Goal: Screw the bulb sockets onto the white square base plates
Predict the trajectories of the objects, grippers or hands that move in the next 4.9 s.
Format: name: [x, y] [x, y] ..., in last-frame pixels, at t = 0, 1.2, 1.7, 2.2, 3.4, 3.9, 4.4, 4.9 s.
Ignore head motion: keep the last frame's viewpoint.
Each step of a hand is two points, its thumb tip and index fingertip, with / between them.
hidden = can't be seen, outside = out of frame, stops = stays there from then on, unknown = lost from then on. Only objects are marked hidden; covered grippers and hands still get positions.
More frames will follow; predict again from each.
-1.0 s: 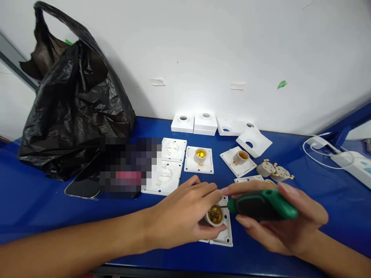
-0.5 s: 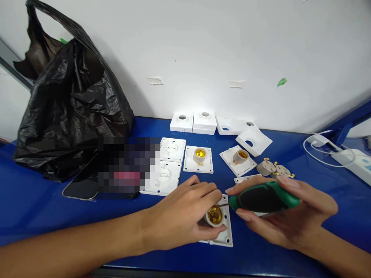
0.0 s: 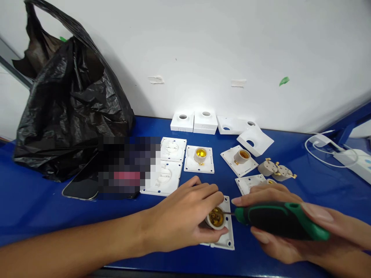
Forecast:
green and black screwdriver: [272, 219] [272, 213] [267, 198] [262, 187] [251, 172] stops
right hand: [245, 225]/[233, 207] [243, 223]/[231, 197] unknown

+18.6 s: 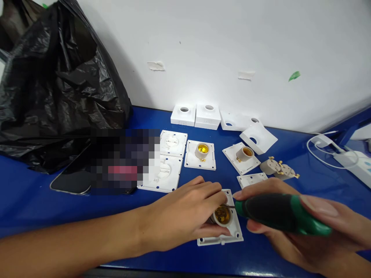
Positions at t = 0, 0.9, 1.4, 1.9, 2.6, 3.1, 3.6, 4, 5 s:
green and black screwdriver: [274, 212] [265, 200] [268, 213] [264, 203] [268, 198] [265, 197] [337, 153] [312, 130] [342, 170]
white square base plate with brass bulb socket: [220, 219] [221, 220] [220, 219] [221, 219] [222, 220] [222, 220] [218, 209] [217, 197] [219, 206]
left hand: [231, 237]/[227, 210] [229, 240]/[230, 208] [230, 241]/[226, 212] [230, 239]/[229, 207] [229, 239]/[229, 209] [231, 241]/[229, 209] [224, 223]/[223, 203] [222, 206]/[225, 188] [227, 211]/[220, 196]
right hand: [249, 212]/[243, 198] [237, 211]/[276, 179] [234, 216]/[234, 190] [241, 217]/[252, 192] [238, 211]/[260, 190] [239, 215]/[289, 201] [279, 161]/outside [280, 139]/[331, 101] [284, 170]/outside

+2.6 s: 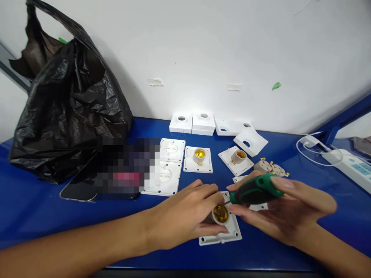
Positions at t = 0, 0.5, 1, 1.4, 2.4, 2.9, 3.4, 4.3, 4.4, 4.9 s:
green and black screwdriver: [254, 192] [249, 190] [298, 151] [286, 133] [307, 164] [283, 179] [262, 194] [259, 187] [264, 185] [263, 191]
white square base plate with brass bulb socket: [220, 219] [219, 218] [216, 209] [215, 197] [216, 205] [219, 208] stops
left hand: [227, 235]/[226, 207] [228, 237]/[225, 207] [222, 221]/[220, 202] [219, 205]/[222, 189] [225, 209]/[216, 195] [227, 217]/[215, 204] [228, 220]/[214, 207] [227, 220]/[216, 206] [225, 219]/[215, 207] [227, 216]/[217, 206]
right hand: [231, 207]/[244, 184] [232, 209]/[258, 187] [261, 160]/[323, 124] [263, 141]/[297, 110] [267, 168]/[340, 139] unknown

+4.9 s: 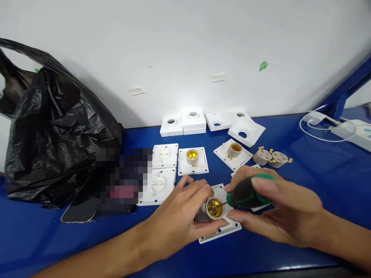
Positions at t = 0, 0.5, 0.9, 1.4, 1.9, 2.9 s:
green and black screwdriver: [248, 193] [245, 192] [248, 196] [254, 201] [249, 203] [256, 215]
left hand: [225, 219]/[213, 210] [224, 219]/[213, 210] [225, 218]/[214, 207] [224, 219]/[217, 205] [224, 220]/[219, 203] [223, 219]/[212, 211]
right hand: [235, 211]/[223, 185] [237, 214]/[243, 178] [237, 216]/[244, 186] [236, 213]/[260, 177] [245, 216]/[237, 178] [231, 228]/[228, 199]

